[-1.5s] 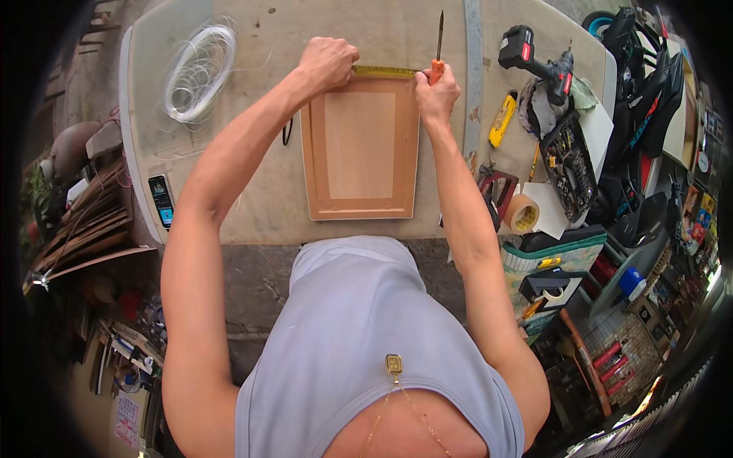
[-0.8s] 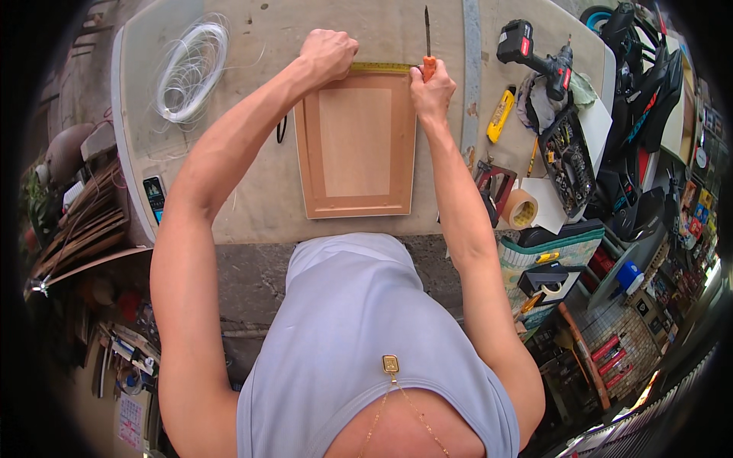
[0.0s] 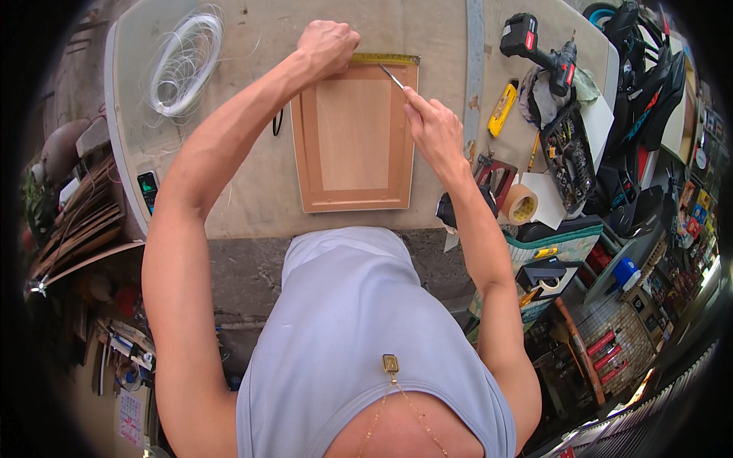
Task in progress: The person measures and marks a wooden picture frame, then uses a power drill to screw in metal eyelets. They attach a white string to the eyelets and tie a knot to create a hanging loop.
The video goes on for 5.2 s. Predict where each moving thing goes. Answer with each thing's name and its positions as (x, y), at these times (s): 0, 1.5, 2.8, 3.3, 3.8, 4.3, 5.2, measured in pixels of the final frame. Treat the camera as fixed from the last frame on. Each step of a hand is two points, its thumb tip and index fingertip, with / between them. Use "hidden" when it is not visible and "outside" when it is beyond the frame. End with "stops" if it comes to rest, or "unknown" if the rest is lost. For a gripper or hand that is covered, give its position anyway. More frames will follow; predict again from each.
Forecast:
yellow tape measure: (332, 56) (334, 58) (308, 54) (317, 51) (262, 245) (238, 230) (221, 199)
orange-handled screwdriver: (404, 89) (403, 83) hidden (495, 173) (424, 236) (282, 184) (255, 165)
left hand: (339, 50)/(336, 50) (341, 49)/(339, 50) (343, 51)/(345, 51) (355, 57)/(353, 22) (282, 227)/(264, 204) (245, 219)/(241, 200) (275, 174)/(255, 153)
right hand: (410, 110)/(409, 92) (412, 102)/(409, 86) (404, 58)/(400, 53) (489, 183)/(494, 162) (420, 240)/(424, 225) (283, 198)/(282, 182) outside

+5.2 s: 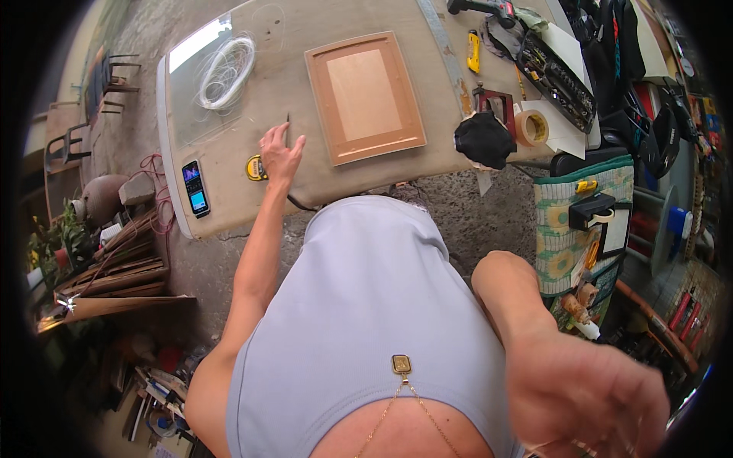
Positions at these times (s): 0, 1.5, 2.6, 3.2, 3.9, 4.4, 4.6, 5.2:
orange-handled screwdriver: (286, 133) (283, 153) stops
left hand: (303, 139)/(286, 123) (330, 157)/(338, 159) (346, 190)/(338, 186) (352, 218)/(339, 213) (385, 171)/(378, 170) (389, 172)/(381, 171) (389, 171)/(380, 170) (394, 172)/(388, 173)

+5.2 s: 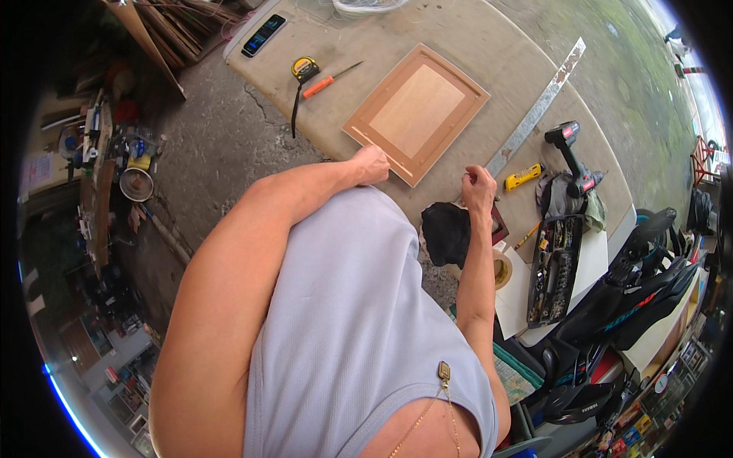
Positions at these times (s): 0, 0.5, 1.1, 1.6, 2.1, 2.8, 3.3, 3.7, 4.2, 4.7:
left hand: (371, 177)/(368, 173) (370, 161)/(367, 160) (377, 175)/(368, 170) (351, 170)/(340, 165) (349, 178)/(341, 175) (330, 165)/(323, 163) (302, 178)/(299, 180) (285, 171)/(283, 174) (279, 150)/(275, 152) (326, 164)/(323, 166)
right hand: (470, 175)/(470, 168) (464, 176)/(464, 169) (460, 152)/(463, 147) (559, 278)/(563, 280) (566, 277)/(567, 277) (517, 185)/(518, 180) (439, 148)/(441, 137) (540, 154)/(553, 143) (390, 201)/(397, 197) (549, 169)/(545, 165)

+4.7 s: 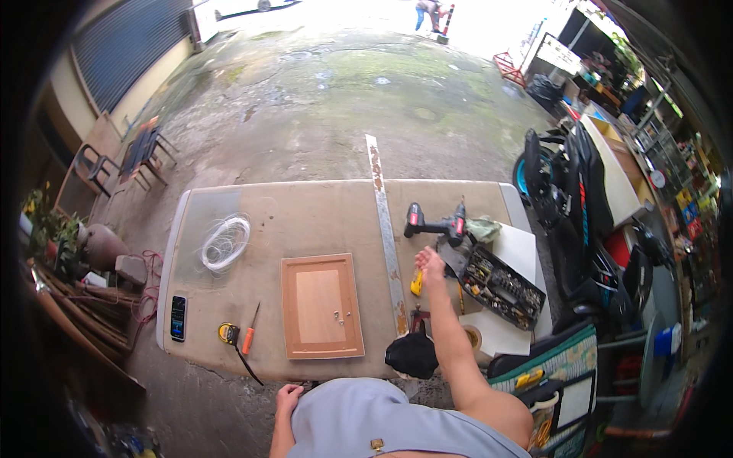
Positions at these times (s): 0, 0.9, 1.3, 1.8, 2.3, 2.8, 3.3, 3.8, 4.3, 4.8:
black and red cordless drill: (436, 226) (428, 275) (407, 324) (405, 344) stops
small metal eyelet hanger: (339, 321) (339, 321) (339, 321) (336, 323) (306, 331) (306, 332) (305, 335) (305, 339) (305, 343) (289, 353)
small screw: (349, 314) (349, 314) (349, 314) (349, 314) (346, 315) (343, 316) hidden hidden hidden (292, 353)
left hand: (298, 387)/(298, 389) (296, 385)/(293, 387) (339, 328)/(338, 320) (341, 324)/(339, 323) (310, 330)/(311, 328) (307, 329)/(308, 328) (317, 340)/(316, 339) (309, 350)/(307, 352) (307, 338)/(307, 335) (294, 350)/(298, 348)
right hand: (426, 247)/(423, 247) (438, 264)/(417, 250) (397, 316)/(396, 308) (408, 337)/(405, 339) (351, 320)/(353, 313) (350, 316)/(349, 314) (346, 322)/(343, 316) (336, 325)/(333, 322) (313, 344)/(312, 338) (299, 353)/(301, 350)

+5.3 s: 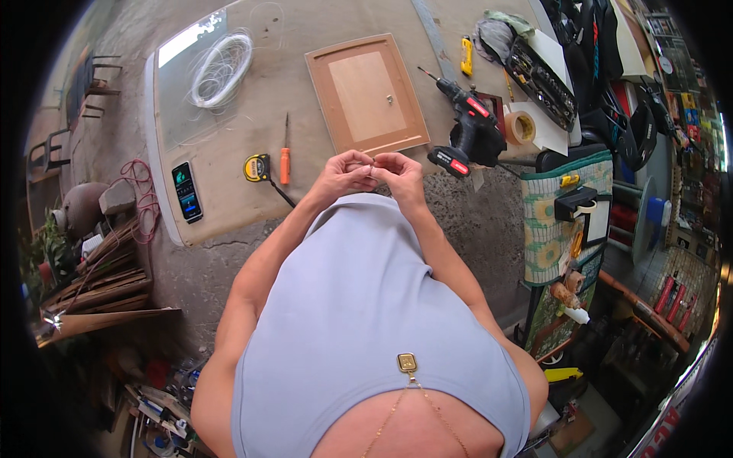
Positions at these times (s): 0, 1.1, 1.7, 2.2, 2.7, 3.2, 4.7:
black and red cordless drill: (465, 126) (454, 130) (464, 150) (463, 193) (452, 211) (445, 202) (455, 179)
small metal eyelet hanger: (372, 167) hidden hidden hidden hidden hidden (401, 148)
left hand: (367, 167)/(371, 165) (388, 151)/(384, 149) (392, 149)/(387, 145) (398, 149)/(393, 146) stops
right hand: (374, 170)/(377, 159) (450, 125)/(447, 128) (452, 160)/(458, 131) (450, 198)/(455, 191) (441, 224)/(449, 215) (438, 218)/(445, 203) (446, 193)/(454, 175)

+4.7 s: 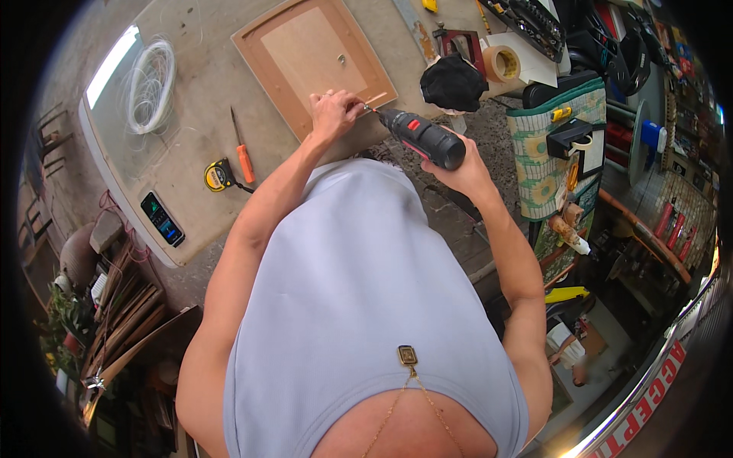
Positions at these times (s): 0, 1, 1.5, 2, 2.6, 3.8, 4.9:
black and red cordless drill: (433, 145) (430, 130) (424, 125) (420, 124) (416, 124) (476, 61) (485, 71)
small metal eyelet hanger: (366, 108) (369, 106) (368, 105) (370, 106) (369, 105) (351, 103) (351, 103)
left hand: (364, 106)/(359, 105) (364, 102)/(364, 100) (365, 102)/(364, 101) (367, 102)/(365, 101) (364, 101)/(364, 99) (337, 98)/(341, 94) (330, 107)/(342, 104)
right hand: (424, 163)/(430, 140) (430, 153)/(430, 125) (426, 146)/(428, 123) (424, 144)/(421, 117) (426, 142)/(412, 113) (469, 71)/(456, 44) (429, 68)/(419, 44)

